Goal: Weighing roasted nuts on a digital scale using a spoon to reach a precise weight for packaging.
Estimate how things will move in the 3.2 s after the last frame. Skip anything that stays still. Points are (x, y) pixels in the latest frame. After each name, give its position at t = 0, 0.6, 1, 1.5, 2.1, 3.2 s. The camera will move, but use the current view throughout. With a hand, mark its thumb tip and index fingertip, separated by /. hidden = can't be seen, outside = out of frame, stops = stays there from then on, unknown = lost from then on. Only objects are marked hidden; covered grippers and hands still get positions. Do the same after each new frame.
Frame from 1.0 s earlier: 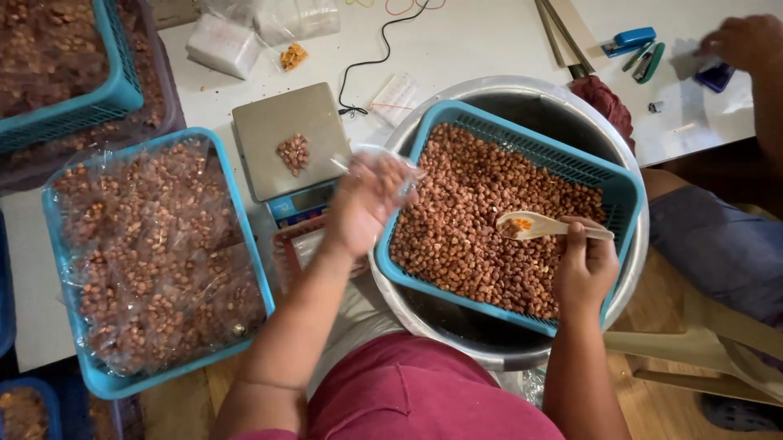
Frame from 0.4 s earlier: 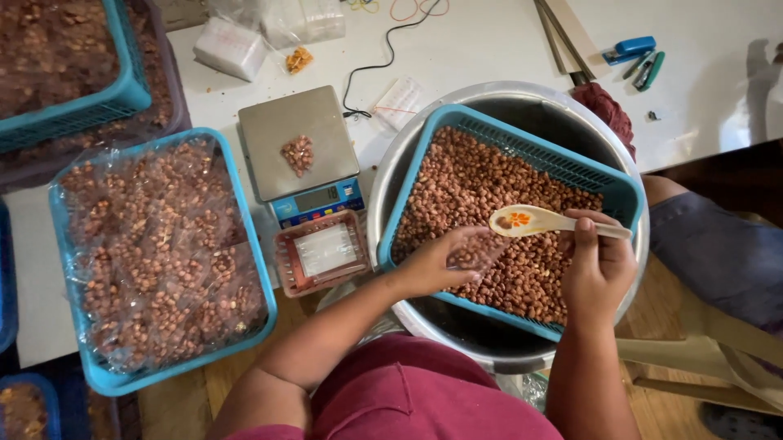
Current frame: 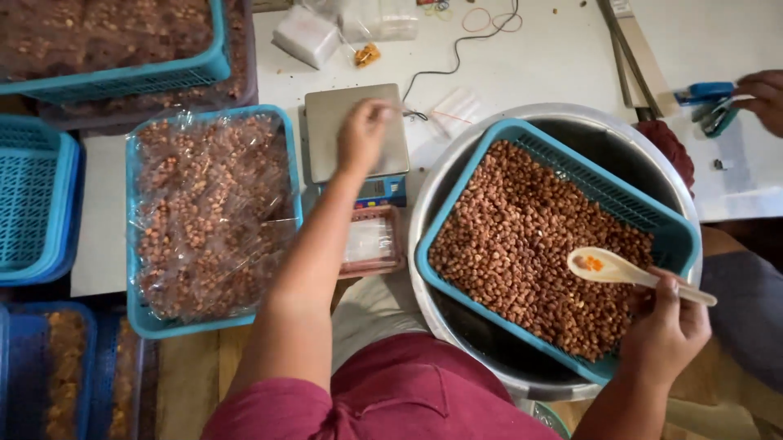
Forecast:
cream plastic spoon with orange flower print: (630, 274) (604, 269) (601, 263) (616, 266) (566, 265) (556, 248)
small clear bag of peanuts: (379, 115) (350, 127) (350, 127) (350, 127) hidden (486, 263)
small clear bag of peanuts: (378, 152) (399, 164) (512, 280) (463, 223) (379, 118) (358, 142)
left hand: (390, 117)/(393, 115) (384, 159)/(387, 155) (506, 306)/(524, 262) (466, 223)/(474, 225) (384, 118)/(376, 100) (492, 272)/(509, 247)
right hand: (670, 278)/(653, 274) (641, 274)/(629, 268) (641, 261)/(623, 256) (655, 265)/(641, 260) (598, 268)/(584, 270) (589, 246)/(573, 244)

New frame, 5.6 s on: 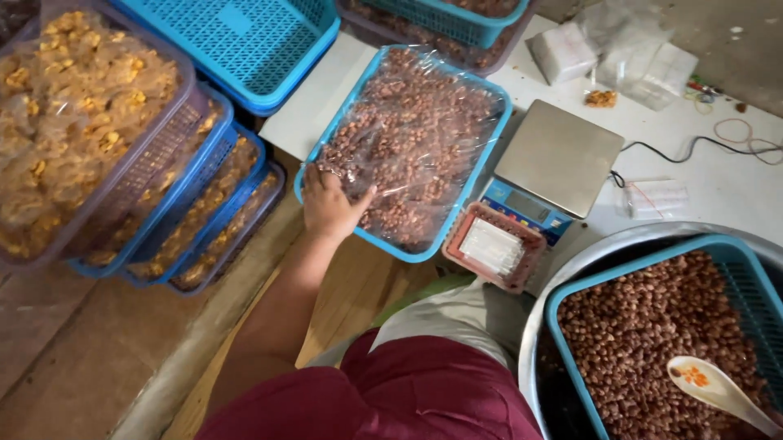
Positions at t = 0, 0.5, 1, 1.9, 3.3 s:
cream plastic spoon with orange flower print: hidden hidden outside (723, 407) (690, 388)
small clear plastic bag: hidden hidden hidden (575, 276) (534, 176)
left hand: (376, 192)/(325, 168) (367, 184)/(344, 144) (493, 260)/(503, 258) (611, 289)/(616, 304) (485, 268)/(487, 260)

